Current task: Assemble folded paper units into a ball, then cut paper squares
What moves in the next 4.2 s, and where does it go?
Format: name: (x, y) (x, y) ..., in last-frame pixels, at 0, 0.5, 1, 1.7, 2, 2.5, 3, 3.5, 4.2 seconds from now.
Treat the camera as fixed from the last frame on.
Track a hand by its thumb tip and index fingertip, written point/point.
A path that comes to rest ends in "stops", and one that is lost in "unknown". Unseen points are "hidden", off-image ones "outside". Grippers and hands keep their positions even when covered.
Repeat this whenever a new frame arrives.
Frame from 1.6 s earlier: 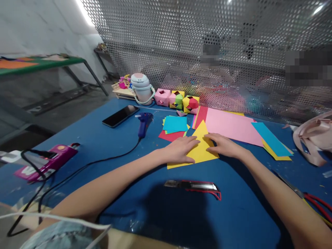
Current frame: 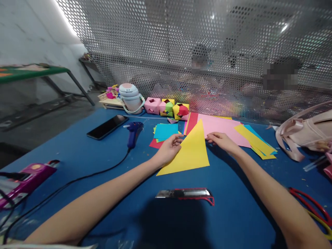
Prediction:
yellow square paper sheet: (191, 151) (193, 154) (206, 152) (195, 145) (196, 147) (195, 146) (194, 147) (195, 150) (196, 159)
left hand: (181, 147)/(184, 138) (184, 146)/(184, 141) (198, 173)/(198, 143) (179, 139)/(182, 137) (183, 142)/(185, 140) (183, 142)/(183, 139) (180, 136)/(179, 134) (177, 138)/(176, 136) (174, 147)/(175, 145)
right hand: (207, 136)/(206, 139) (200, 142)/(197, 145) unknown

